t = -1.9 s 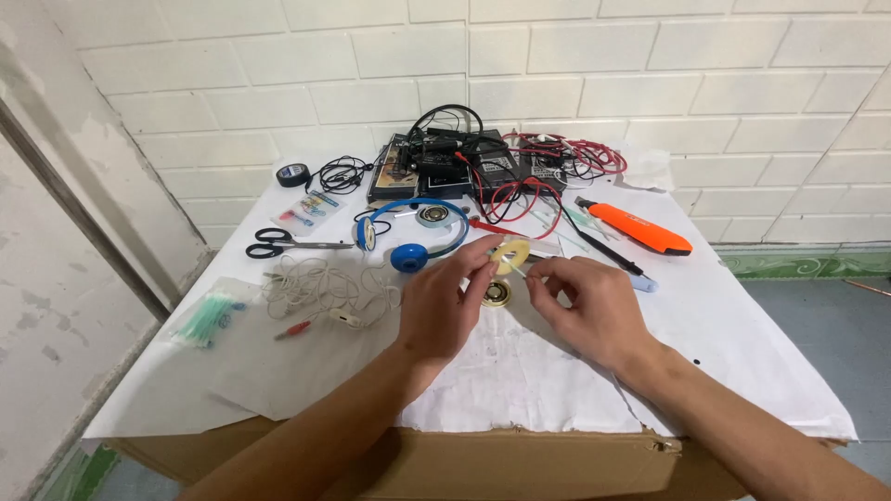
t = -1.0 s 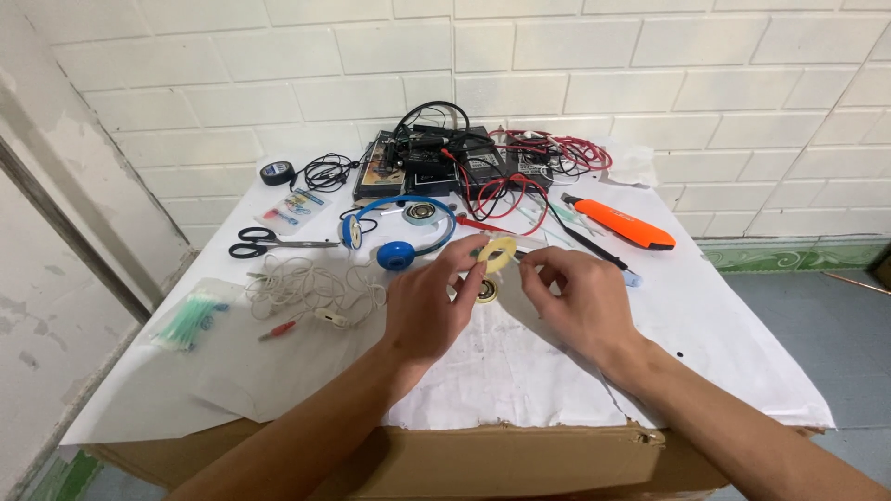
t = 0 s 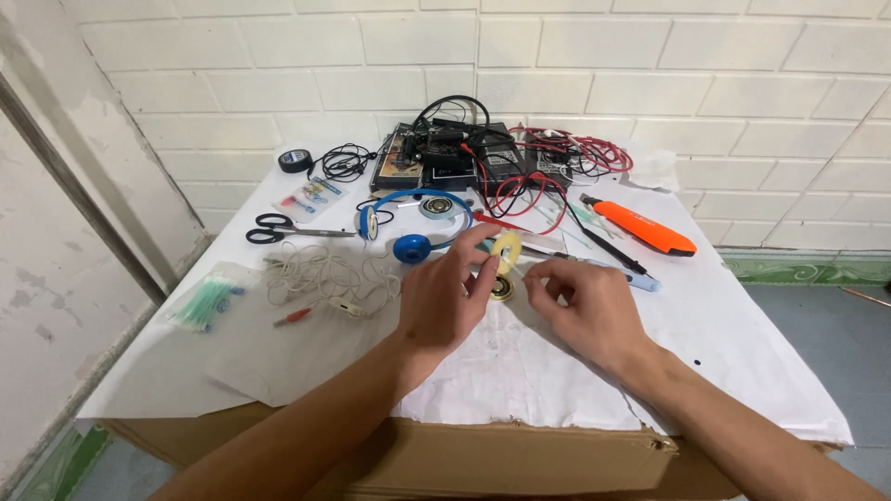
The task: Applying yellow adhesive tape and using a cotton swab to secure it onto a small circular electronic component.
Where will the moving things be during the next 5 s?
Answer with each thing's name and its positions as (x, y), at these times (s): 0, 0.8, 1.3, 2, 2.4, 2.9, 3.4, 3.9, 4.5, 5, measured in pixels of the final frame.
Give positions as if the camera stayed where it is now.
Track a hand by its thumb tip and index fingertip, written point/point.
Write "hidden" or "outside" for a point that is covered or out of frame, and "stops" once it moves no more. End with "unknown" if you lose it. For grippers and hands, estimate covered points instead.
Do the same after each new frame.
yellow tape ring: (505, 250) (531, 261) (560, 329) (623, 334) stops
cotton swab: hidden hidden (562, 295) (562, 295) (563, 262) (564, 212) (556, 225) (608, 198) (565, 231) (575, 234)
round light-blue cap with black rim: hidden hidden (489, 249) (489, 249) (490, 248) (507, 238) (528, 255) (518, 245) (538, 251) (542, 256)
left hand: (498, 264)/(496, 233) (512, 265)/(519, 245) (505, 283)/(494, 235) (514, 301)/(496, 243) (505, 268)/(489, 225) (524, 257)/(519, 213) (536, 276)/(536, 230) (529, 268)/(526, 199) (547, 279)/(543, 200) (545, 285)/(553, 210)
right hand: (530, 282)/(525, 276) (559, 291)/(562, 238) (573, 328)/(568, 324) (648, 291)/(636, 294) (562, 304)/(566, 294) (577, 195)/(572, 187) (555, 245)/(563, 225) (628, 193)/(641, 192) (556, 239)/(560, 223) (570, 251)/(575, 234)

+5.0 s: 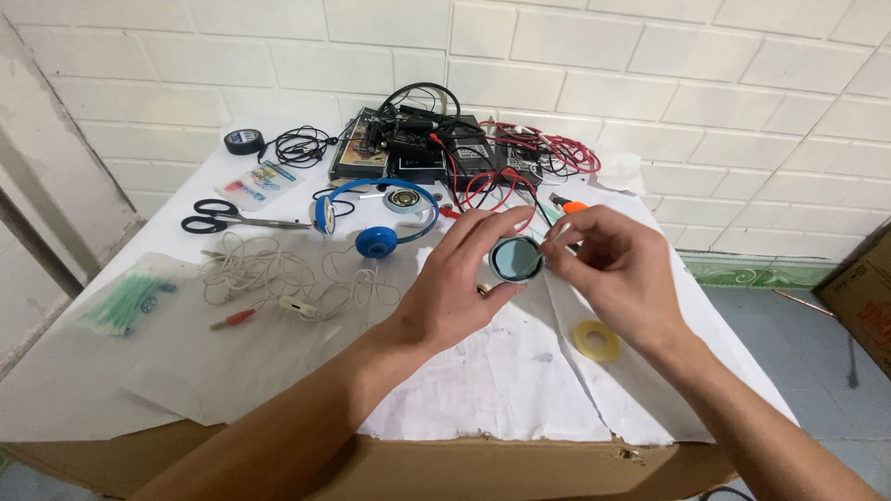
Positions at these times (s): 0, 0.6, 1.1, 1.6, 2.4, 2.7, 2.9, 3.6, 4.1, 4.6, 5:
cotton swab: (554, 237) (563, 261) (569, 281) (529, 294) (529, 312) (547, 302) (549, 295) (534, 316) (521, 327) (512, 311) (501, 299)
round light-blue cap with black rim: (517, 259) (514, 266) (521, 320) (527, 320) (520, 328) (529, 327) (527, 337) (523, 343) (508, 339) (496, 335) (490, 332)
left hand: (518, 289)/(530, 209) (516, 296)/(530, 215) (544, 356)/(517, 292) (533, 343)/(512, 309) (533, 348)/(508, 311) (532, 375)/(523, 318) (534, 369)/(521, 321) (525, 389)/(512, 328) (519, 377)/(502, 319) (513, 366)/(487, 320) (507, 371)/(483, 301)
right hand: (546, 254)/(551, 236) (551, 263)/(548, 254) (571, 297)/(565, 287) (535, 305)/(526, 291) (526, 325)/(523, 313) (551, 322)/(542, 309) (551, 311)/(544, 298) (532, 335)/(523, 321) (520, 341)/(508, 335) (511, 329)/(498, 319) (495, 319)/(488, 292)

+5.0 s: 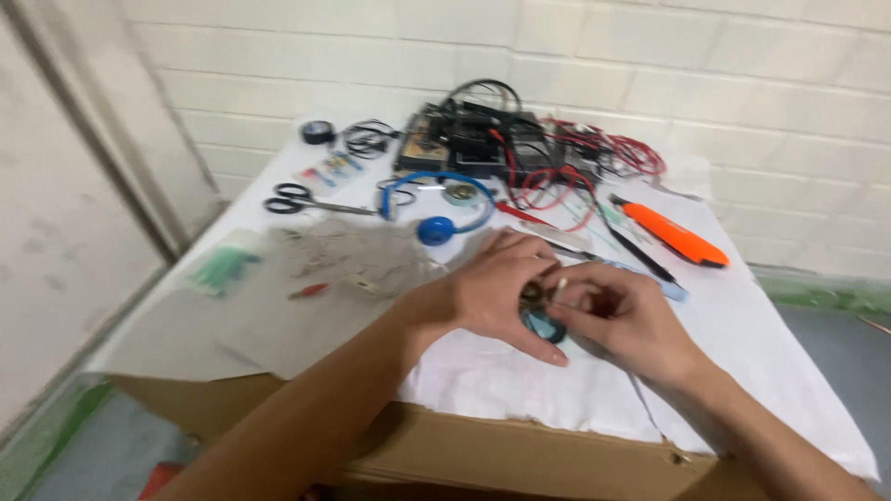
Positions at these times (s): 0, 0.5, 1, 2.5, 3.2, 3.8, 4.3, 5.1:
cotton swab: (557, 292) (534, 291) (524, 278) (532, 264) (534, 263) (545, 259) (536, 267) (533, 269)
round light-blue cap with black rim: (542, 324) (533, 319) (530, 303) (527, 296) (522, 291) (540, 290) (524, 300) (514, 296)
left hand: (557, 363)/(536, 295) (524, 346)/(513, 303) (526, 326)/(519, 277) (536, 326)/(519, 277) (524, 317)/(518, 277) (531, 326)/(531, 275) (523, 337)/(509, 286) (514, 331)/(516, 277)
right hand: (548, 313)/(542, 286) (529, 306)/(517, 300) (522, 294)/(516, 278) (529, 279)/(528, 266) (531, 277)/(526, 261) (547, 271)/(540, 258) (542, 281)/(536, 270) (533, 284)/(524, 274)

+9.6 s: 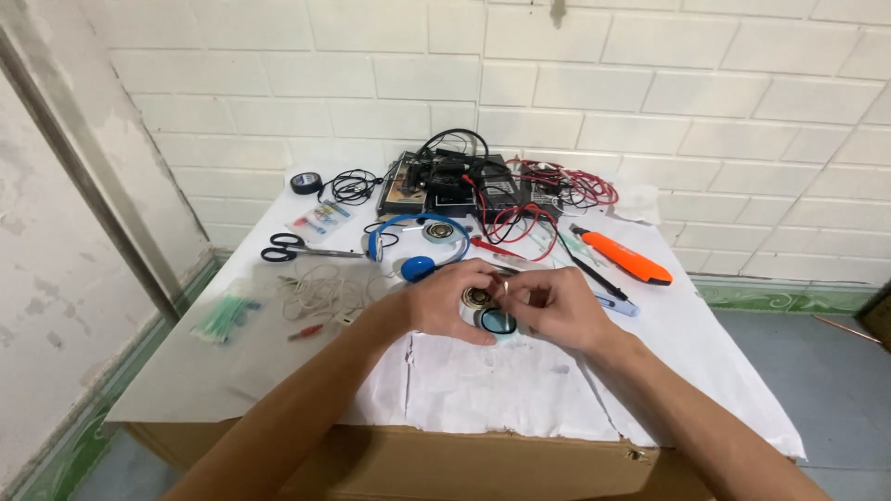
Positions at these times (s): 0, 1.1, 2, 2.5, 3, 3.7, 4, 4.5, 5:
right hand: (510, 306)/(499, 297) (509, 309)/(503, 301) (504, 302)/(492, 295) (503, 306)/(489, 295) (497, 315)/(486, 310) (497, 315)/(489, 305) (498, 307)/(483, 293) (494, 314)/(483, 301) (506, 316)/(500, 307)

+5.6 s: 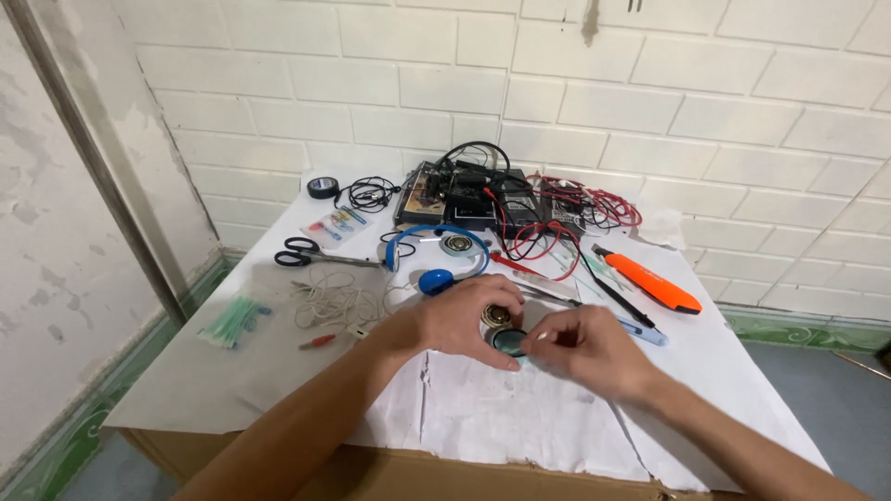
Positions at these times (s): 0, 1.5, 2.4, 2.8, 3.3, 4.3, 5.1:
cotton swab: (536, 340) (601, 350) (611, 343) (621, 336) (622, 336) (606, 257) hidden
round light-blue cap with black rim: (510, 342) (528, 343) (533, 340) (535, 338) (529, 339) (544, 349) (535, 326)
left hand: (515, 369)/(521, 321) (537, 332)/(545, 311) (569, 346)/(570, 334) (561, 327)/(566, 318) (570, 337)/(572, 332) (547, 374)/(551, 330) (535, 348)/(548, 302)
right hand: (530, 356)/(526, 358) (615, 356)/(604, 353) (624, 355)/(614, 346) (641, 343)/(629, 336) (640, 345)/(628, 339) (591, 257)/(592, 251) (615, 340)/(608, 320)

